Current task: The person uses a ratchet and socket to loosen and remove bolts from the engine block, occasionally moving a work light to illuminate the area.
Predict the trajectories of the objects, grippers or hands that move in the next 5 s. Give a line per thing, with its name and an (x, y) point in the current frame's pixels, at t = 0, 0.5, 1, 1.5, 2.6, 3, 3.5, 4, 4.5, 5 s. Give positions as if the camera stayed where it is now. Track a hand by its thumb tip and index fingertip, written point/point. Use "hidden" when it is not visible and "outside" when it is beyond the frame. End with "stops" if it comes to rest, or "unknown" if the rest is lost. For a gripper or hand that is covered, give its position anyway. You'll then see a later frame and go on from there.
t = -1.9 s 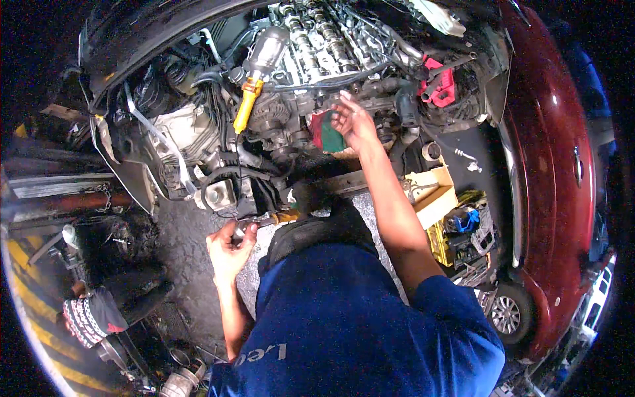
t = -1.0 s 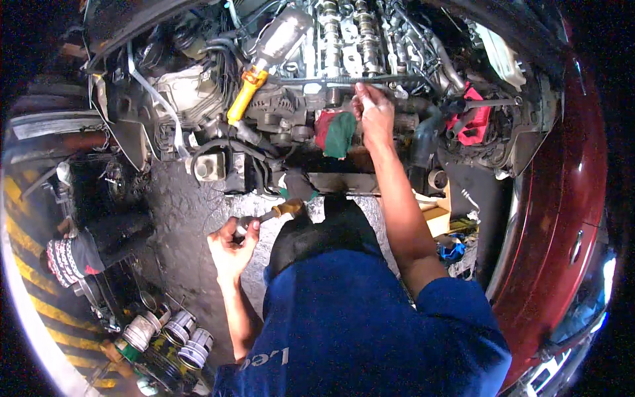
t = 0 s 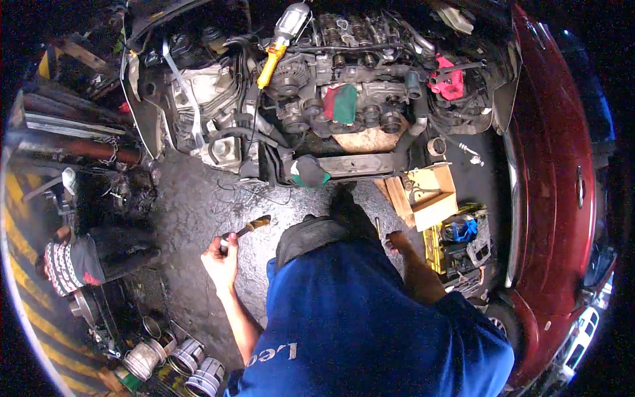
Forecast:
ratchet with yellow handle and socket: (245, 230) (277, 200) (351, 157) (399, 152) (393, 146) (391, 137) (414, 80) (391, 16) (352, 10) (359, 16)
left hand: (231, 235)/(228, 250) (262, 198)/(263, 208) (285, 96)/(280, 102) (281, 59)/(266, 50) (283, 58)/(265, 44) (278, 83)/(256, 72) (293, 116)/(280, 110) (295, 150)/(291, 150) (308, 122)/(304, 125) (334, 1)/(326, 5)
right hand: (383, 240)/(383, 238) (290, 216)/(281, 190) (338, 162)/(343, 148) (391, 153)/(397, 148) (385, 149)/(391, 143) (382, 140)/(389, 134) (407, 84)/(413, 75) (386, 19)/(391, 14) (348, 14)/(353, 10) (333, 4)/(341, 14)

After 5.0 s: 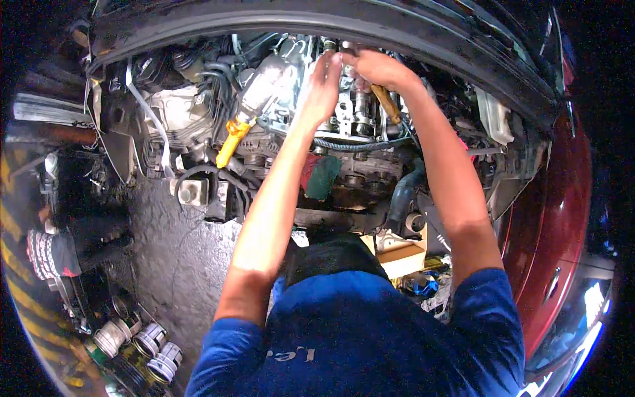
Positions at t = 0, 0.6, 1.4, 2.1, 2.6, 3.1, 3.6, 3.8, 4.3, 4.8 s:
ratchet with yellow handle and socket: (371, 83) (380, 77) (359, 78) (365, 56) (348, 64) (355, 63) (356, 54) (344, 50) (342, 50) (399, 68)
left hand: (338, 60)/(330, 53) (353, 47)/(347, 61) (336, 48)/(333, 64) (338, 64)/(331, 63) (327, 63)/(315, 60) (327, 62)/(321, 57) (328, 60)/(322, 53) (336, 61)/(327, 57) (335, 68)/(329, 63) (376, 67)/(367, 62)
right hand: (339, 55)/(350, 68) (389, 88)/(399, 90) (364, 97)/(365, 83) (384, 57)/(385, 48) (368, 82)/(364, 68) (373, 75)/(374, 64) (365, 55)/(370, 33) (380, 54)/(388, 37) (380, 40)/(388, 30) (403, 77)/(414, 78)

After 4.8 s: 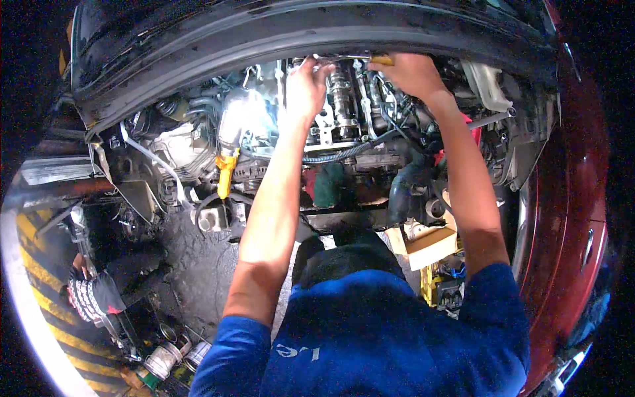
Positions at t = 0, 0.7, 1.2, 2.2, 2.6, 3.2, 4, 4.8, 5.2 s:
ratchet with yellow handle and socket: (359, 58) (358, 70) (339, 63) (356, 76) (336, 58) (367, 59) (355, 62) (363, 59) (353, 70)
left hand: (333, 65)/(325, 63) (332, 56)/(333, 47) (306, 57)/(307, 52) (335, 66)/(328, 61) (336, 67)/(329, 62) (337, 63)/(333, 60) (326, 62)/(325, 57) (332, 64)/(335, 60) (331, 64)/(333, 61)
right hand: (365, 67)/(381, 63) (364, 84)/(370, 69) (342, 79)/(353, 66) (337, 55)/(342, 60) (339, 59)/(344, 66) (378, 74)/(380, 65) (367, 74)/(369, 64) (377, 74)/(376, 63) (355, 76)/(357, 77)

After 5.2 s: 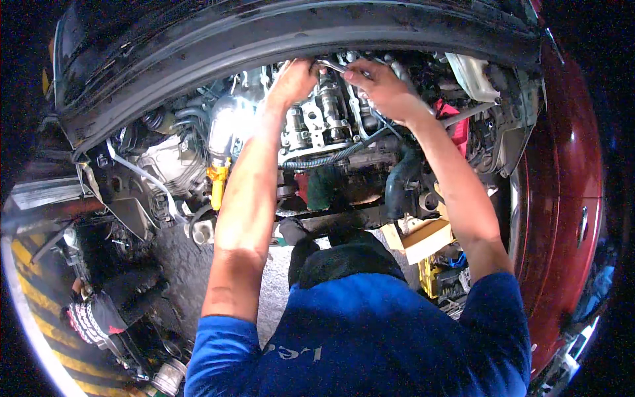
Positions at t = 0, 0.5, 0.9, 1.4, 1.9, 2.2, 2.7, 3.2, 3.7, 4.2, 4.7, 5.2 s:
ratchet with yellow handle and socket: (342, 69) (351, 62) (347, 67) (349, 67) (352, 61) (333, 75) (348, 65) (364, 55) (358, 72) (352, 61) (347, 51) (343, 43)
left hand: (319, 65)/(321, 62) (321, 63)/(322, 63) (319, 64)/(323, 63) (327, 69)/(325, 64) (324, 63)/(329, 60) (314, 65)/(317, 60) (327, 60)/(320, 61) (330, 61)/(316, 57) (343, 63)/(337, 59) (314, 53)/(312, 44) (320, 31)/(317, 18) (318, 29)/(313, 12)
right hand: (345, 76)/(346, 77) (359, 65)/(362, 57) (353, 70)/(358, 71) (354, 69)/(360, 68) (358, 65)/(361, 60) (343, 92)/(351, 79) (360, 40)/(362, 24) (369, 48)/(370, 36) (361, 87)/(364, 66) (362, 53)/(367, 50) (363, 46)/(360, 30) (353, 58)/(353, 51)

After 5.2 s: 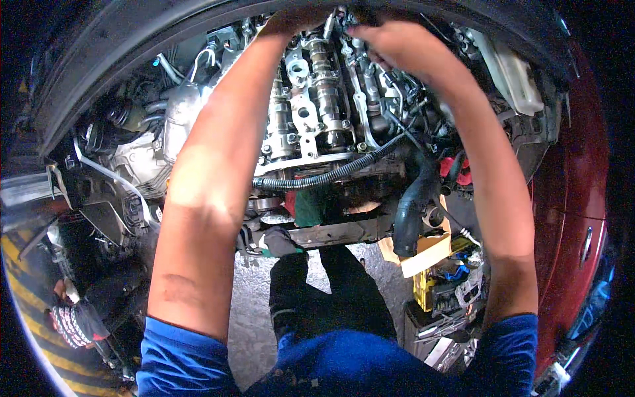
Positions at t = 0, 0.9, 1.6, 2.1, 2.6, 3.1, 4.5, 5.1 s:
ratchet with yellow handle and socket: (349, 20) hidden hidden hidden hidden hidden (371, 40) (433, 121)
left hand: (318, 4)/outside outside (319, 8)/outside (302, 11)/outside (301, 10)/outside (306, 12)/outside (307, 31)/(308, 19) (392, 119)/(363, 64)
right hand: (365, 38)/(363, 30) outside outside (372, 20)/outside (356, 23)/(359, 4) outside (368, 33)/(375, 28) (426, 149)/(420, 75)

